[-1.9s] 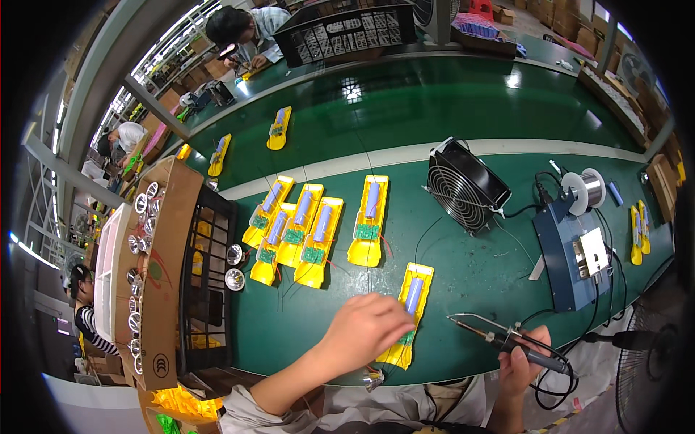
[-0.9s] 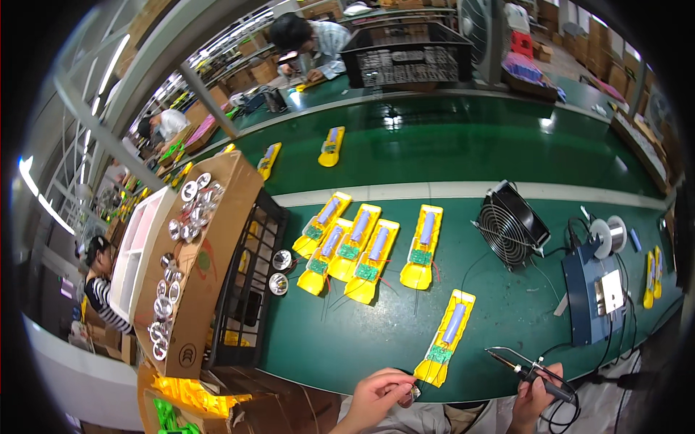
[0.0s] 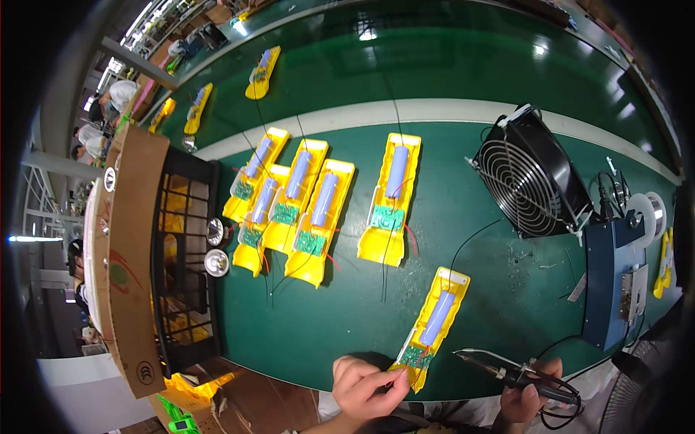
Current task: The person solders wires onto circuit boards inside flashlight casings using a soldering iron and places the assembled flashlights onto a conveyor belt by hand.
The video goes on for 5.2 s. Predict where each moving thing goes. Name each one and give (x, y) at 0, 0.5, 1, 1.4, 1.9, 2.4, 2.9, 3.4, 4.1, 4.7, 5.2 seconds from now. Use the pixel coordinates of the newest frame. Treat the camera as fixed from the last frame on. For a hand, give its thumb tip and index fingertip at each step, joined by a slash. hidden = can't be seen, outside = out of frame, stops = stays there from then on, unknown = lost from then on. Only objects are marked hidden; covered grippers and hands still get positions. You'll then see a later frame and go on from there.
soldering iron: (521, 378) (505, 399) (501, 398) (497, 398) (503, 398) (514, 396) (545, 370) (517, 323) (537, 349) (551, 370) (549, 372)
yellow flashlight casing with battery: (431, 329) (431, 329) (431, 329) (431, 329) (431, 329) (431, 329) (416, 319) (300, 55) (268, 68) stops
yellow flashlight casing with battery: (262, 73) (262, 73) (262, 73) (262, 73) (262, 73) (262, 73) (262, 73) (262, 73) (245, 86) (432, 323) (433, 313)
silver reflector with wires: hidden hidden hidden hidden hidden hidden hidden (277, 106) (242, 107) stops
left hand: (397, 371)/(396, 372) (412, 376)/(408, 376) (417, 374)/(413, 376) (414, 375)/(410, 377) (416, 375)/(411, 376) (416, 375)/(409, 377) (410, 360)/(382, 334) (311, 76)/(289, 76) (249, 104)/(223, 85) (417, 348)/(404, 335) (421, 352)/(407, 344)
right hand: (535, 388)/(535, 372) (501, 400)/(517, 388) (499, 402)/(518, 389) (501, 403)/(516, 389) (508, 402)/(514, 393) (522, 401)/(522, 390) (550, 367)/(550, 359) (538, 342)/(539, 340) (539, 347)/(539, 339) (551, 374)/(551, 367) (556, 377)/(556, 369)

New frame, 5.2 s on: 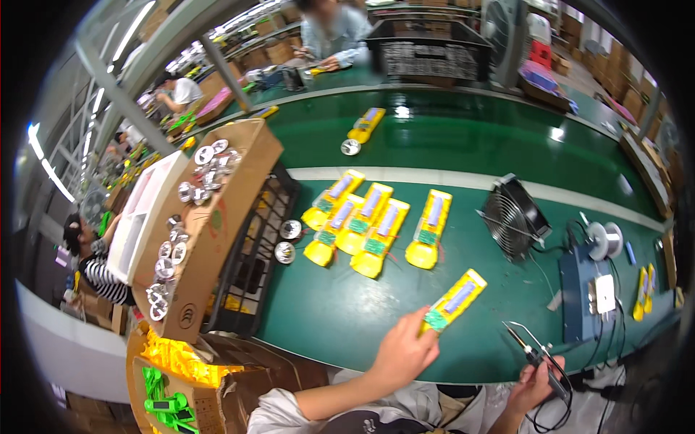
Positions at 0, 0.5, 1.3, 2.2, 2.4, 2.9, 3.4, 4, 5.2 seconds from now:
soldering iron: (540, 362) (541, 342) (540, 342) (519, 375) (510, 377) (489, 367) (491, 367) (491, 366) (501, 374)
silver reflector with wires: (290, 230) (290, 230) (292, 243) (393, 341) (403, 345) hidden hidden hidden hidden
left hand: (438, 342)/(428, 332) (303, 238)/(300, 234) (303, 243)/(298, 233) (410, 334)/(407, 332) (416, 337)/(414, 336) (425, 342)/(422, 341) (426, 341)/(422, 340) (425, 342)/(423, 340) (417, 368)/(421, 354)
right hand: (546, 363)/(545, 361) (547, 342)/(546, 342) (544, 343)/(543, 341) (526, 374)/(529, 375) (516, 373)/(519, 375) (492, 366)/(500, 367) (491, 363)/(500, 365) (492, 363)/(500, 366) (507, 372)/(512, 372)

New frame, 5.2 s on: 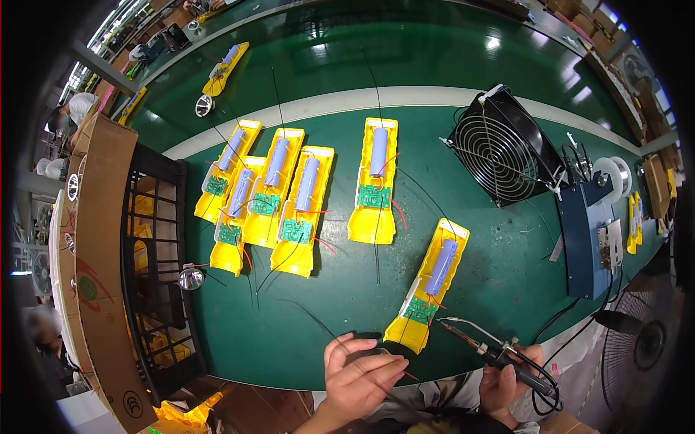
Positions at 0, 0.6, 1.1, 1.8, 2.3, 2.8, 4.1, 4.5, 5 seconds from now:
soldering iron: (506, 362) (501, 353) (495, 352) (496, 355) (497, 356) (498, 354) (529, 335) (530, 326) (501, 302)
yellow flashlight casing with battery: (430, 285) (430, 285) (430, 285) (430, 285) (430, 285) (430, 285) (430, 285) (410, 269) (246, 64)
silver reflector with wires: hidden hidden hidden hidden hidden hidden (390, 359) (296, 216) (240, 113)
left hand: (401, 372)/(401, 359) (405, 337)/(404, 338) (408, 339)/(408, 342) (410, 340)/(410, 343) (409, 339)/(410, 343) (409, 338)/(409, 343) (411, 342)/(396, 324) (401, 319)/(363, 285) (253, 77)/(229, 78)
right hand: (515, 366)/(517, 352) (507, 355)/(513, 346) (504, 353)/(510, 345) (504, 356)/(510, 348) (506, 356)/(511, 350) (506, 357)/(512, 349) (539, 336)/(538, 330) (531, 328)/(530, 318) (522, 331)/(535, 316)

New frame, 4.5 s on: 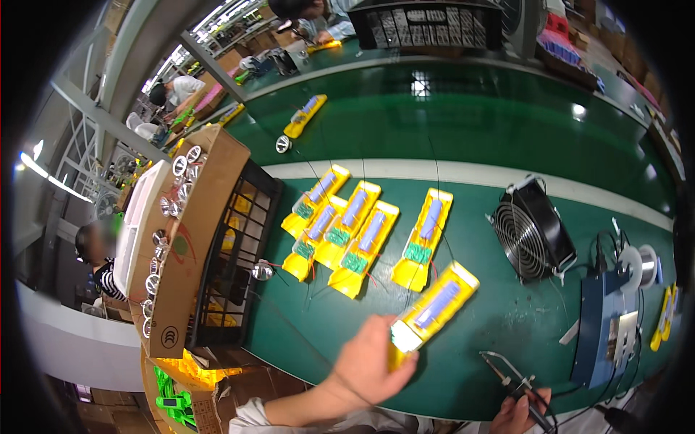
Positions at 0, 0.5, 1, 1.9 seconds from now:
soldering iron: (526, 397) (508, 369) (526, 376) (550, 373)
yellow flashlight casing with battery: (430, 312) (347, 110) stops
yellow flashlight casing with battery: (422, 239) (422, 239) (422, 239) (423, 309)
silver reflector with wires: (361, 250) (337, 153) (335, 139) (335, 139)
left hand: (412, 349)/(392, 314) (351, 123)/(331, 118) (371, 231)/(366, 222) (418, 359)/(405, 352)
right hand: (525, 399)/(528, 391) (517, 400)/(533, 390) (527, 393)/(536, 388) (542, 378)/(555, 371)

